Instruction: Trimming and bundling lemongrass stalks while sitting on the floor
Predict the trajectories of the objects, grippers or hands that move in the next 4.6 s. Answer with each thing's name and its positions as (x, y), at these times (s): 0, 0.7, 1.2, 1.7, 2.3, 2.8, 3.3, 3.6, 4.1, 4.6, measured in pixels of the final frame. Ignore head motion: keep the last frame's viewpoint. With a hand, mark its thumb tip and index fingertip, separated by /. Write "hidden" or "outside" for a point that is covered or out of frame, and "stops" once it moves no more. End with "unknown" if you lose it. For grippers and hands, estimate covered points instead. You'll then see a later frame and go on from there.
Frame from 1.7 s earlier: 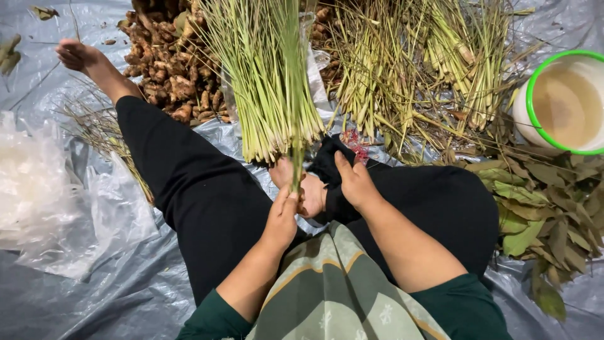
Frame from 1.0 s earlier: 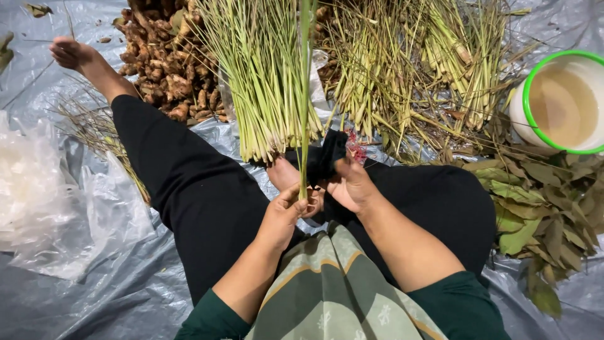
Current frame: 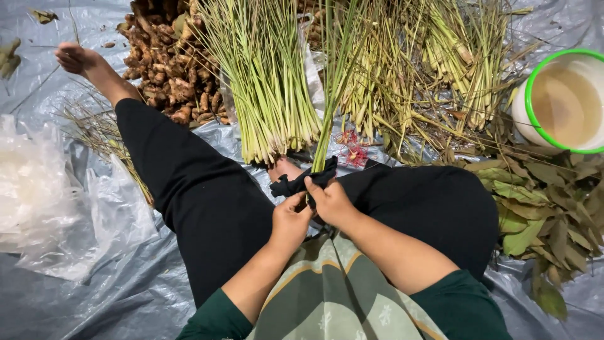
black cloth: (305, 180) (342, 156) (405, 115) (328, 170) (304, 188) (302, 205) (311, 205) (309, 202) (304, 192) (305, 193)
small bunch of lemongrass stalks: (333, 99) (367, 115) (382, 154) (224, 100) (205, 134) (223, 107) (195, 140) (207, 113) (241, 71) hidden
left hand: (315, 204)/(312, 194) (326, 218)/(326, 208) (305, 246)/(313, 242) (297, 190)/(293, 181) (277, 153)/(278, 150) (270, 153)/(275, 185) (243, 166)/(252, 193) (257, 148)/(265, 166) (257, 90)/(236, 79) (271, 117)/(254, 87)
right hand: (309, 180)/(307, 197) (357, 143)/(348, 149) (424, 105)/(411, 105) (336, 168)/(342, 189) (308, 190)/(309, 179) (299, 197)/(293, 212) (303, 186)/(300, 209) (309, 180)/(301, 194) (300, 178)/(295, 191) (299, 183)/(295, 193)

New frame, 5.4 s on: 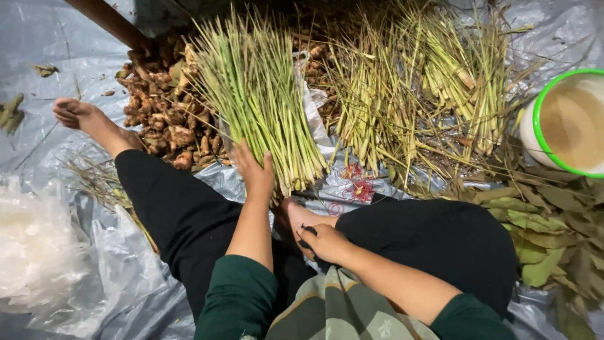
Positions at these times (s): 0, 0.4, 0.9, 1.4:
black cloth: (308, 238) (315, 207) (317, 206) (364, 184)
left hand: (269, 155)/(242, 140) (266, 148)/(233, 142) (256, 135)/(232, 128) (249, 131)/(232, 117)
right hand: (301, 230)/(305, 245) (315, 215)/(317, 200) (318, 215)/(319, 202) (365, 193)/(361, 179)

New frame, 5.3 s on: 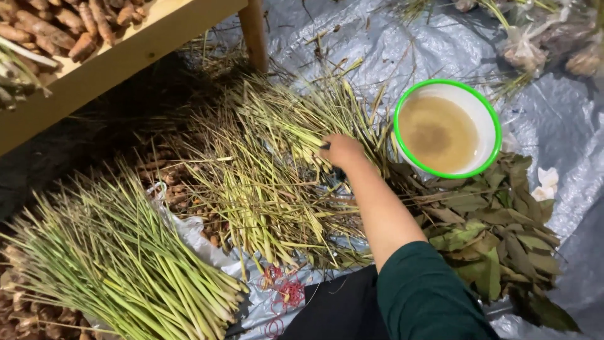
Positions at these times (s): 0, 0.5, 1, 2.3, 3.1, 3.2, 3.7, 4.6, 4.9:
black cloth: (333, 165) (365, 167) (334, 180) (313, 314) (303, 328) (304, 328) (299, 316) (342, 219) (302, 223)
lemongrass stalk with long leaves: hidden hidden (315, 124) (222, 206) (108, 335) outside outside outside outside
right hand: (322, 148)/(327, 140) (355, 150)/(367, 148) (323, 165)/(324, 157) (284, 299)/(283, 294) (277, 303)/(274, 306) (276, 302)/(273, 300) (271, 293)/(272, 292) (328, 191)/(348, 176) (310, 198)/(301, 204)

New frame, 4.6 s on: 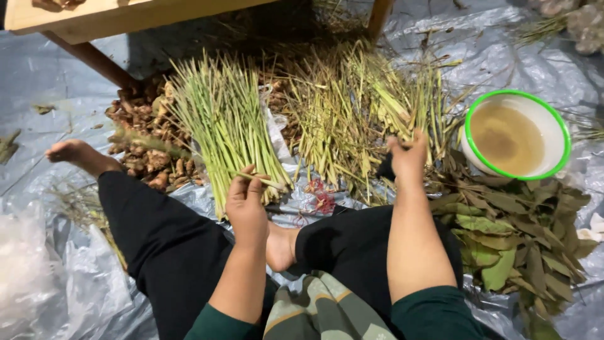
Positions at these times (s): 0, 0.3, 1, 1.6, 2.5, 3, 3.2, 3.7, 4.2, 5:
black cloth: (388, 165) (356, 151) (306, 189) (328, 174) (442, 137) (264, 225) (283, 218) (272, 242) (272, 232) (281, 201)
lemongrass stalk with long leaves: (184, 154) (205, 138) (279, 112) (350, 144) (281, 195) (246, 127) (180, 143) (158, 195) (208, 158) (177, 158)
left hand: (256, 179)/(252, 168) (259, 180)/(258, 162) (289, 194)/(287, 183) (317, 224)/(308, 219) (266, 273)/(263, 263) (279, 234)/(276, 227) (252, 217)/(254, 219) (230, 206)/(234, 211) (268, 213)/(266, 214) (235, 194)/(238, 199)
right hand: (388, 135)/(408, 133) (372, 132)/(362, 137) (317, 168)/(297, 157) (339, 160)/(335, 149) (466, 132)/(450, 125) (269, 211)/(261, 206) (280, 205)/(279, 207) (268, 222)/(273, 232) (267, 219)/(264, 224) (286, 191)/(283, 199)

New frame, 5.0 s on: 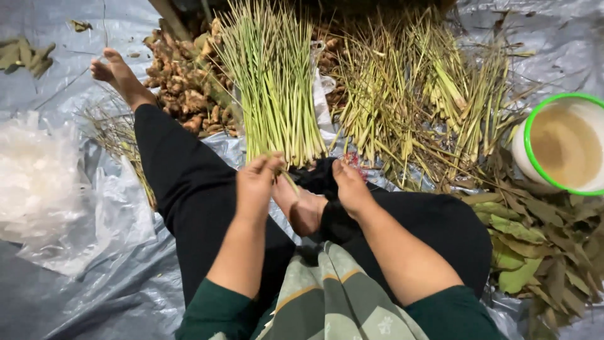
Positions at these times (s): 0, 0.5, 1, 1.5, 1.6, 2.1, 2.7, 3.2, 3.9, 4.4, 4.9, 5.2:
black cloth: (321, 177) (315, 232) (315, 202) (323, 178) (325, 178) (348, 163) (378, 159) (423, 147) (467, 161) (435, 164) stops
lemongrass stalk with long leaves: (231, 109) (221, 118) (313, 108) (360, 108) (356, 109) (377, 134) (377, 171) (383, 187) (277, 107) hidden hidden hidden
left hand: (281, 159)/(283, 165) (258, 152)/(262, 151) (310, 171)/(307, 163) (327, 194)/(318, 189) (329, 199)/(321, 192) (334, 208)/(332, 200) (317, 248)/(315, 244) (294, 270)/(293, 268) (284, 168)/(278, 167) (326, 172)/(325, 159) (352, 185)/(351, 183) (361, 193)/(363, 187)
right hand: (330, 167)/(322, 174) (302, 215)/(302, 220) (312, 192)/(312, 190) (327, 173)/(323, 175) (330, 171)/(325, 175) (356, 154)/(348, 161) (398, 144)/(386, 151) (458, 133)/(442, 136) (502, 151)/(487, 151) (455, 145)/(447, 147) (449, 147)/(444, 149) (450, 146)/(444, 148)

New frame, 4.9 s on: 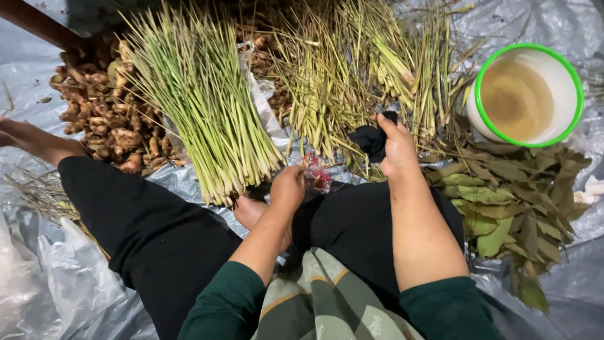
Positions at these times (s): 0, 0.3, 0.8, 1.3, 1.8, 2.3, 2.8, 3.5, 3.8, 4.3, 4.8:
black cloth: (372, 138) (368, 138) (402, 132) (481, 133) (419, 144) (415, 147) (425, 132) (312, 226) (310, 226) (309, 200) (298, 207)
lemongrass stalk: hidden hidden hidden hidden hidden (444, 76) (461, 47) (256, 112) (239, 128) (238, 132) (271, 114)
small dry lemongrass scrap: hidden hidden (333, 197) (371, 119) hidden hidden hidden hidden hidden hidden hidden
left hand: (305, 176)/(304, 174) (316, 181)/(316, 174) (320, 198)/(324, 193) (357, 135)/(362, 117) (343, 221)/(347, 205) (341, 224)/(346, 206) (341, 225)/(347, 208) (287, 195)/(292, 186) (275, 192)/(277, 184) (273, 194)/(271, 186) (289, 203)/(281, 188)
right hand: (381, 116)/(377, 119) (380, 115)/(376, 118) (422, 106)/(413, 112) (540, 117)/(514, 125) (435, 117)/(426, 120) (423, 127)/(429, 127) (443, 103)/(447, 97) (293, 196)/(296, 189) (283, 201)/(285, 191) (296, 167)/(293, 165) (280, 186)/(279, 181)

